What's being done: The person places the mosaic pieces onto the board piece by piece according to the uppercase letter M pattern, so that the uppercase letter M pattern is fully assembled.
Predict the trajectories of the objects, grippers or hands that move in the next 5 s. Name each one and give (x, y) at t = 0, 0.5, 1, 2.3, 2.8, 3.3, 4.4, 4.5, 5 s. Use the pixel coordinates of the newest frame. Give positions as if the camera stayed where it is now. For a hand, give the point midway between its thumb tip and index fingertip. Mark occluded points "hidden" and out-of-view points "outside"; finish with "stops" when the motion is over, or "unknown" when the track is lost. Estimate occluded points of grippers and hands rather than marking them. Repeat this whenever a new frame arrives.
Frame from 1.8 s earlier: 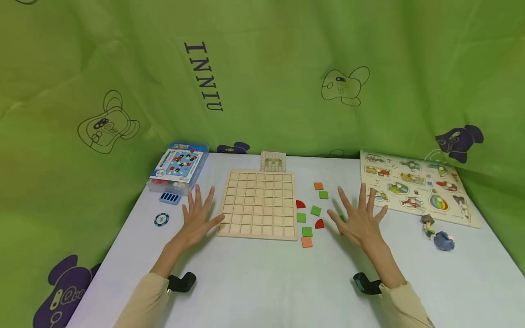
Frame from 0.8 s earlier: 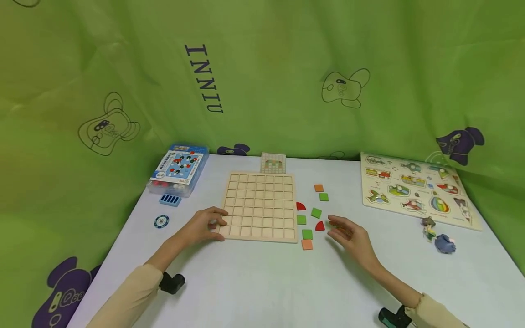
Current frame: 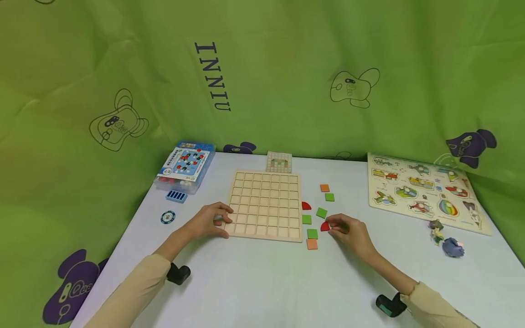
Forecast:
red quarter-circle tile: (325, 227) (324, 223) (320, 206) (274, 188) (254, 189) (250, 191) stops
right hand: (329, 228) (329, 223) (325, 204) (279, 187) (256, 188) (250, 190) (251, 186) (260, 187) (338, 199)

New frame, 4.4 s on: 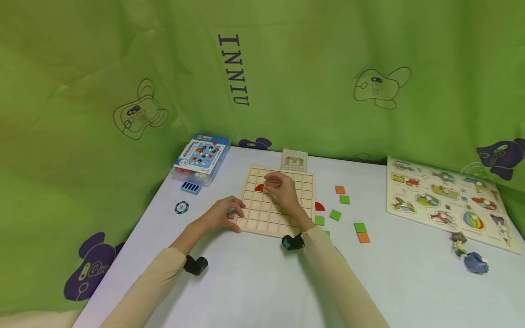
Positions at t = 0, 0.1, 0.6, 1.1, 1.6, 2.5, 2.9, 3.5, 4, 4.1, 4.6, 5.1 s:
green square tile: (345, 200) (345, 200) (345, 200) (345, 200) (345, 199) (349, 200) (328, 194) (290, 187) (271, 189) stops
right hand: (265, 183) (274, 185) (355, 203) (354, 200) (352, 200) (356, 200) (334, 194) (293, 186) (275, 187) (273, 187) (272, 187) (305, 192)

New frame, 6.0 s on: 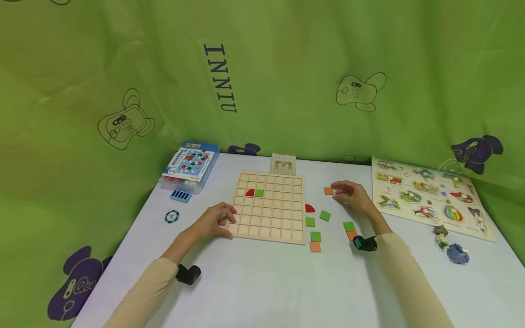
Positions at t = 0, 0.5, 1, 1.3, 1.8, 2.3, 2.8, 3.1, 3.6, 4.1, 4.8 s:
orange square tile: (328, 190) (329, 190) (306, 191) (284, 192) (271, 193) stops
green square tile: (349, 226) (349, 226) (349, 226) (349, 226) (349, 226) (349, 226) (349, 226) (349, 226) (346, 224) (342, 218) (333, 204)
right hand: (334, 191) (334, 190) (310, 191) (289, 192) (275, 192) (285, 194) (349, 212) (355, 223) (351, 222) (347, 219) (338, 205)

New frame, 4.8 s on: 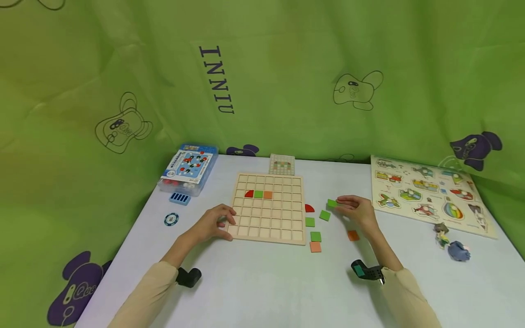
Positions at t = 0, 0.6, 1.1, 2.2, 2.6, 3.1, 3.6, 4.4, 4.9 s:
green square tile: (332, 204) (294, 197) (278, 195) stops
red quarter-circle tile: (309, 209) (309, 209) (309, 209) (309, 209) (310, 207) (317, 196) (314, 193) (289, 196) (286, 196)
right hand: (337, 205) (298, 197) (280, 195) (312, 206) (312, 208) (322, 198) (319, 195) (291, 197) (295, 197)

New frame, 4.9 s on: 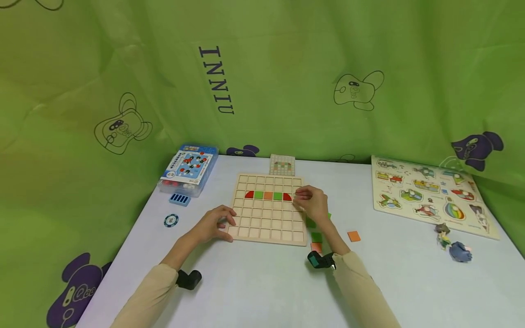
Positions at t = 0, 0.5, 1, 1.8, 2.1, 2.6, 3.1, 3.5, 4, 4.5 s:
green square tile: (329, 216) (329, 216) (326, 216) (306, 207) (284, 206) (259, 203) (254, 202) (251, 202) stops
right hand: (295, 197) (328, 209) (331, 217) (311, 207) (289, 205) (262, 203) (257, 203) (253, 201) (259, 202) (316, 220)

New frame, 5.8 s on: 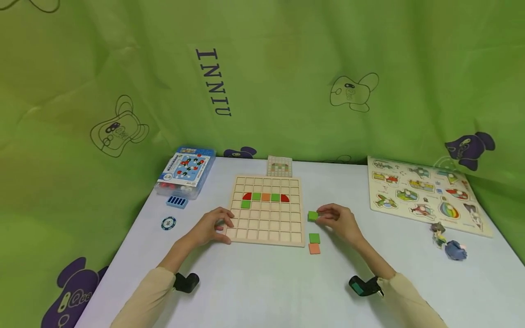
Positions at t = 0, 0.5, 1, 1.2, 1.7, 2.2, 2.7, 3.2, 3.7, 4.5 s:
green square tile: (313, 216) (304, 211) (277, 212) (268, 212) (251, 213) (246, 212) (246, 212) (261, 211) (323, 218) (323, 218)
orange square tile: (351, 236) (351, 236) (351, 236) (351, 236) (351, 236) (351, 236) (351, 236) (351, 236) (317, 227) (264, 215)
right hand: (319, 217) (310, 212) (281, 213) (271, 213) (253, 214) (248, 213) (247, 213) (265, 213) (330, 219) (266, 217)

